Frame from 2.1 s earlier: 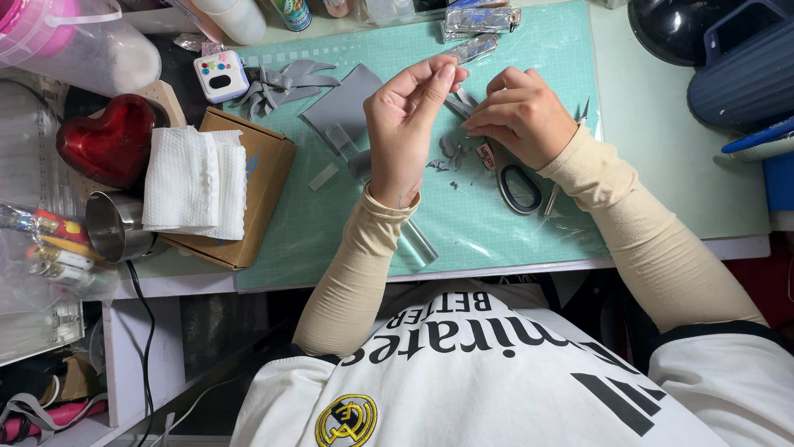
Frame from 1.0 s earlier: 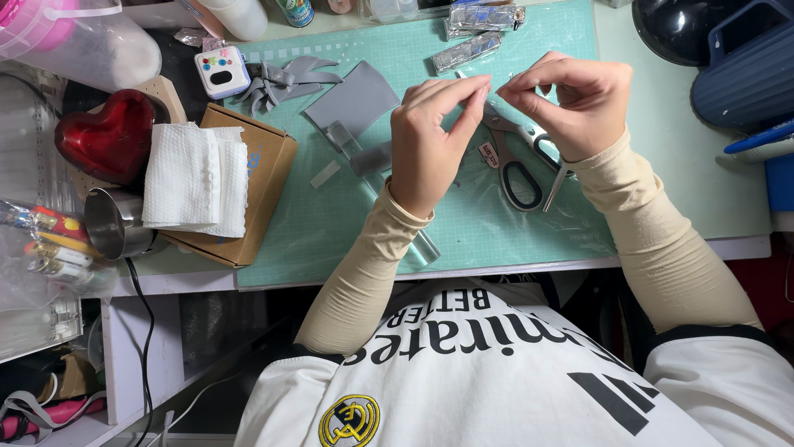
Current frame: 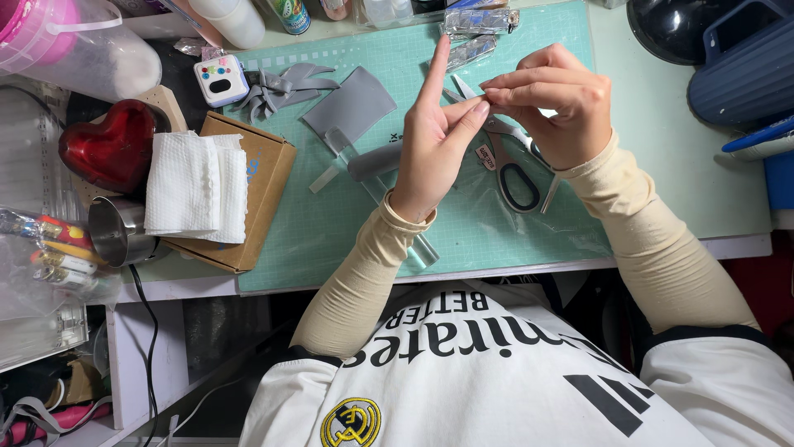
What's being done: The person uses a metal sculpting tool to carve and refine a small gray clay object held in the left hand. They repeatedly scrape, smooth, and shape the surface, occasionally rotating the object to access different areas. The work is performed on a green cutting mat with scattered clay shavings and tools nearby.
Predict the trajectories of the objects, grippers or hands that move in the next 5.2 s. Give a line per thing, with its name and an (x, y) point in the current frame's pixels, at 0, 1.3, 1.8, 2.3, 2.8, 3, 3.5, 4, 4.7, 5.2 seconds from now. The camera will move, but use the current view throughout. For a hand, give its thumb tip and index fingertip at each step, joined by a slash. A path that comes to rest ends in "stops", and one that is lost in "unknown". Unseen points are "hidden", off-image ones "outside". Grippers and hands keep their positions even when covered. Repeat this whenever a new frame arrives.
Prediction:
tiny gray clay piece: (484, 97) (518, 96) (519, 96) (516, 100) (522, 63) (545, 32) stops
left hand: (481, 104)/(439, 38) (446, 91)/(453, 60) (446, 91)/(456, 60) (443, 90)/(455, 61) (444, 89)/(455, 64) (448, 92)/(455, 68) (452, 162)/(449, 140) (439, 149)/(431, 149) (454, 173)/(452, 163) (451, 173)/(448, 171)
right hand: (494, 105)/(491, 97) (523, 96)/(522, 86) (524, 97)/(523, 82) (535, 83)/(531, 68) (524, 64)/(550, 50) (556, 33)/(562, 23) (562, 37)/(571, 19) (488, 147)/(482, 136) (479, 154)/(473, 142) (483, 165)/(485, 154)

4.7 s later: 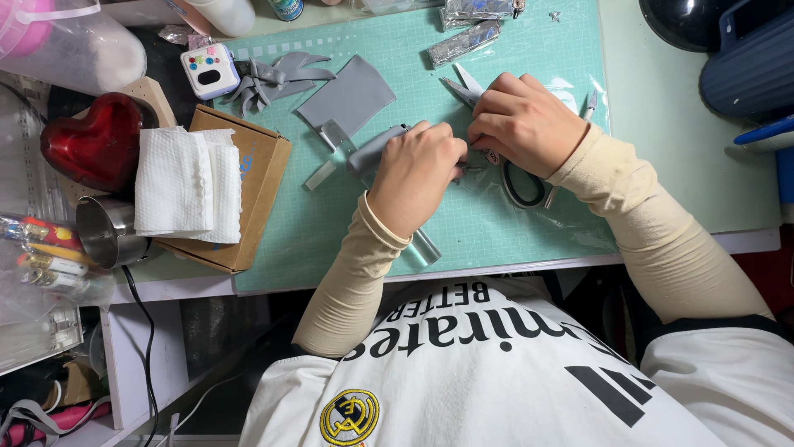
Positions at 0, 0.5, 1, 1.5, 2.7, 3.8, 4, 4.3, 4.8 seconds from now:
bunch of gray clay shavings: (462, 168) (459, 168) (453, 160) (447, 100) (470, 101) hidden hidden (501, 91) (492, 102)
left hand: (458, 170)/(456, 160) (455, 171)/(452, 169) (426, 158)/(426, 168) (444, 113)/(442, 97) (466, 118)/(477, 105) (398, 86)/(488, 89) (350, 101)/(412, 64) (313, 115)/(352, 81) (328, 121)/(364, 107)
right hand: (484, 151)/(478, 138) (489, 163)/(491, 150) (485, 155)/(486, 143) (486, 141)/(484, 131) (482, 114)/(475, 92) (525, 72)/(512, 57) (531, 62)/(541, 59) (504, 100)/(498, 80) (496, 105)/(494, 90)

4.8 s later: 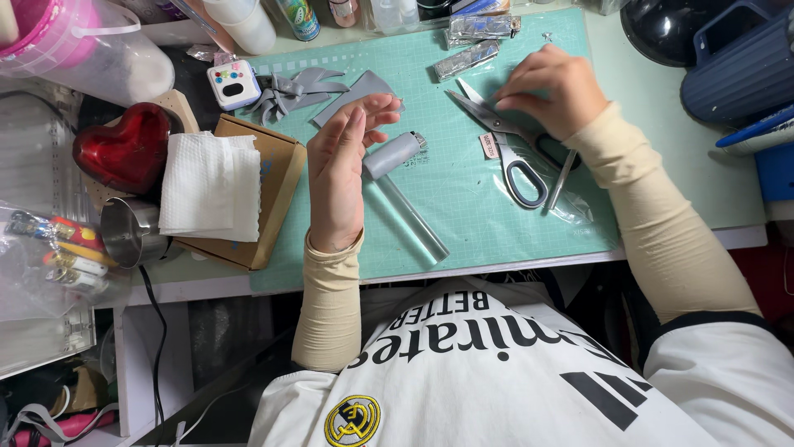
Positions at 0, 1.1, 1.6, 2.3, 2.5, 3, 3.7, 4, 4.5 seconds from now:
lighter covered in gray clay: (392, 154) (392, 154) (392, 154) (392, 154) (392, 154) (398, 123) (544, 164) (668, 157) (630, 179)
scissors with gray handles: (512, 139) (512, 139) (512, 139) (512, 139) (512, 139) (512, 139) (512, 139) (511, 131) (497, 130)
metal sculpting knife: (563, 174) (563, 174) (563, 174) (563, 174) (563, 174) (563, 174) (563, 174) (577, 137) (534, 154)
small pink and white label: (489, 147) (489, 147) (489, 147) (587, 26) (596, 30) stops
left hand: (356, 111)/(387, 100) (227, 162)/(249, 150) (244, 153)/(263, 147) (337, 124)/(351, 119) (409, 152)/(389, 116) (408, 140)/(398, 105) (473, 181)/(511, 184) (572, 215)/(574, 172) (510, 201)/(531, 164)
right hand: (501, 107)/(500, 93) (291, 92)/(286, 82) (485, 80)/(485, 67) (596, 33)/(602, 21) (541, 87)/(539, 74) (518, 127)/(518, 116) (583, 131)/(523, 108) (721, 132)/(668, 107) (621, 195)/(624, 155)

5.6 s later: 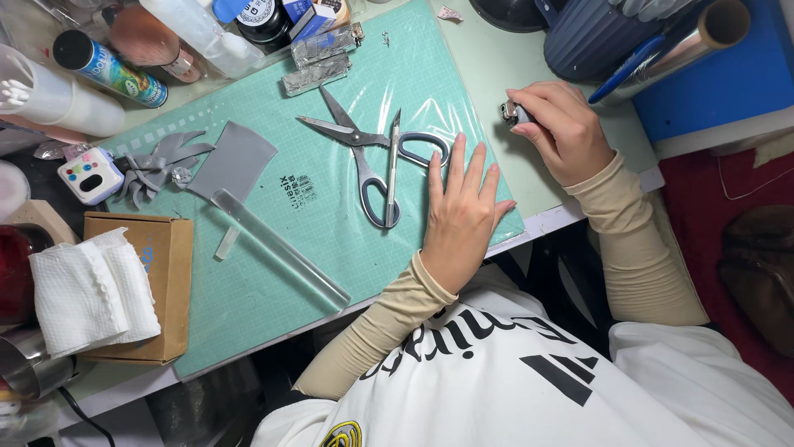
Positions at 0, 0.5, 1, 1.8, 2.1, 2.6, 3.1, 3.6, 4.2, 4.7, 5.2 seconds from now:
lighter covered in gray clay: (521, 113) (518, 117) (500, 149) (489, 126) (494, 150) (473, 127) (492, 147) (516, 171) (507, 187) (494, 160) (481, 134)
left hand: (511, 206)/(493, 167) (498, 196)/(493, 173) (168, 174)/(165, 177) (165, 149)/(155, 145) (154, 137)/(141, 141) (117, 152)/(118, 148) (129, 143)/(136, 137) (373, 197)/(370, 186) (370, 186)/(369, 180) (363, 193)/(364, 189) (360, 195)/(362, 191)
right hand: (512, 129)/(513, 93) (511, 134)/(512, 98) (504, 155)/(487, 126) (469, 144)/(476, 63) (490, 192)/(491, 105) (453, 144)/(455, 42) (440, 117)/(440, 23) (540, 235)/(547, 122) (492, 199)/(498, 113) (472, 155)/(473, 73) (440, 79)/(451, 1)

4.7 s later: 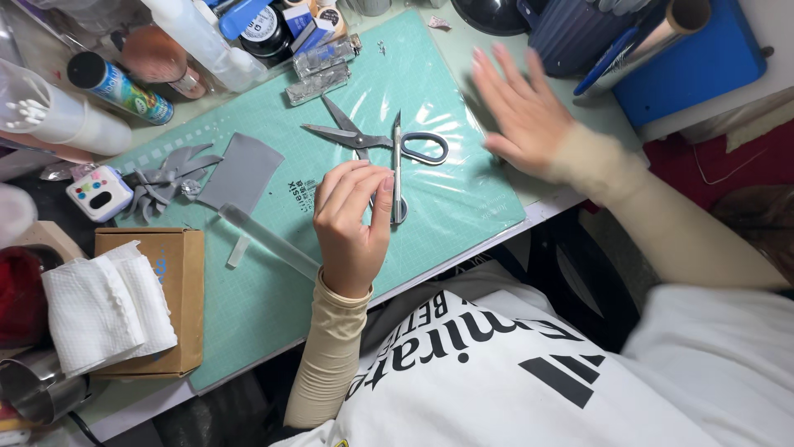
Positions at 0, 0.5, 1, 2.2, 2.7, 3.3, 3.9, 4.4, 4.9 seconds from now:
lighter covered in gray clay: (500, 146) (486, 124) (490, 137) (503, 172) (501, 163) (553, 126) (537, 114) (538, 116) (548, 114)
right hand: (480, 143)/(476, 67) (445, 75)/(451, 4) (466, 106)/(471, 32) (485, 183)/(489, 102) (480, 179)/(493, 82) (564, 123)/(577, 76) (562, 92)/(556, 84) (557, 99)/(557, 82) (542, 119)/(550, 71)

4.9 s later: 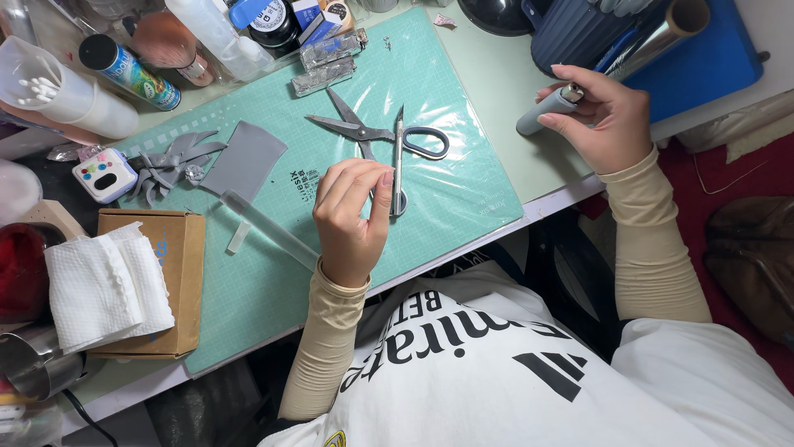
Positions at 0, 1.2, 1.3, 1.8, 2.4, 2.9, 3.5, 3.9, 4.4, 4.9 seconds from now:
lighter covered in gray clay: (547, 110) (348, 165) (333, 159) (333, 159) (339, 183) (337, 167) (332, 160) (324, 159) (330, 160) (330, 161)
left hand: (388, 174)/(388, 173) (398, 210)/(304, 96) (397, 199)/(277, 97) (388, 188)/(268, 134) (396, 213)/(262, 180) (386, 202)/(258, 168) (393, 202)/(241, 148) (386, 200)/(192, 130) (383, 201)/(209, 118) (385, 206)/(220, 132)
right hand: (542, 116)/(551, 69) (363, 165)/(326, 29) (359, 181)/(314, 38) (365, 202)/(324, 60) (373, 207)/(331, 96) (369, 197)/(323, 79) (365, 199)/(322, 87) (367, 156)/(325, 87) (364, 185)/(319, 91) (362, 202)/(319, 65)

